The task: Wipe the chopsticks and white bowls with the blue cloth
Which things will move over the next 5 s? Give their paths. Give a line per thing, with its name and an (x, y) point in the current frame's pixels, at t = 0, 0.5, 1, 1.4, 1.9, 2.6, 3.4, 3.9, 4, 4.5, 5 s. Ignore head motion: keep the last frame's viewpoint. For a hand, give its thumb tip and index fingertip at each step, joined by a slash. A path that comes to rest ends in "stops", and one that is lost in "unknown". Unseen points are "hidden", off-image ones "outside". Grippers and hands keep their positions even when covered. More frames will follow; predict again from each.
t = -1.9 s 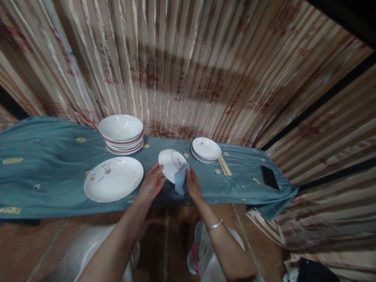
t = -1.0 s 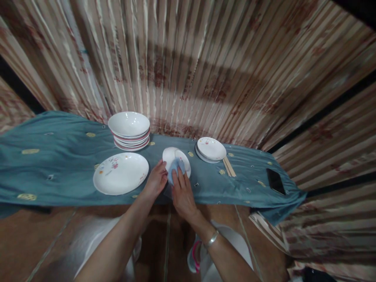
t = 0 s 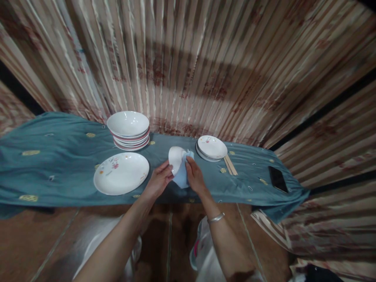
small white floral dish: (179, 162) (178, 162) (181, 162) (182, 162) (184, 166) (181, 163) (190, 166) (188, 169) (188, 170) (185, 172) (185, 172)
blue cloth: (183, 172) (181, 180) (178, 176) (184, 167) (190, 169) (185, 182) (187, 191) (198, 190) (202, 189) (208, 180) (197, 167)
left hand: (175, 166)/(175, 161) (173, 164)/(174, 159) (176, 166)/(176, 160) (179, 170)/(181, 163) (178, 169)/(181, 163) (174, 166)/(175, 160) (185, 178)/(188, 171) (186, 186)/(194, 180) (185, 190)/(196, 183) (181, 191)/(189, 193) (180, 186)/(177, 166)
right hand: (187, 164)/(185, 157) (189, 175)/(187, 166) (181, 180)/(181, 165) (186, 166)/(187, 154) (195, 158)/(193, 153) (192, 174)/(192, 168) (191, 183)/(187, 182) unknown

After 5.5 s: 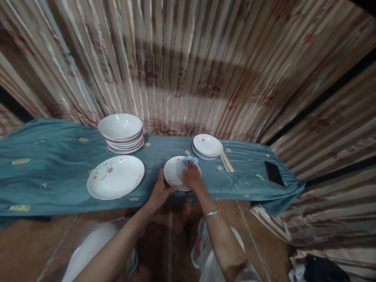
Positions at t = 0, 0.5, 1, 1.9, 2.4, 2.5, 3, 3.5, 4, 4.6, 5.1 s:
blue cloth: (189, 162) (175, 159) (169, 178) (191, 168) (178, 166) (174, 168) (178, 180) (188, 168) (177, 172) (187, 179) (196, 162)
right hand: (184, 172)/(185, 162) (171, 169)/(172, 159) (170, 178)/(164, 179) (190, 173)/(189, 174) (175, 174)/(171, 170) (173, 177)/(168, 173) (180, 184)/(179, 189) (187, 173)/(186, 176) (175, 179)/(174, 185) (186, 180)/(190, 186) (190, 170)/(189, 170)

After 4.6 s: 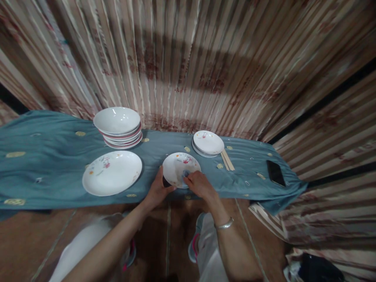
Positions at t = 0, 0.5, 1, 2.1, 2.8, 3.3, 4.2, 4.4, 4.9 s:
blue cloth: (186, 177) (195, 160) (179, 154) (180, 186) (200, 169) (197, 158) (175, 154) (167, 162) (173, 178)
left hand: (178, 187)/(166, 163) (177, 186)/(166, 163) (177, 186)/(165, 163) (176, 186)/(165, 164) (175, 186)/(164, 164) (177, 187)/(164, 164) (177, 187)/(159, 162) stops
right hand: (184, 178)/(188, 183) (188, 167)/(188, 167) (174, 163)/(173, 154) (182, 188)/(181, 191) (200, 171)/(197, 172) (195, 163)/(193, 158) (167, 164)/(164, 158) (164, 171)/(157, 167) (171, 182)/(167, 185)

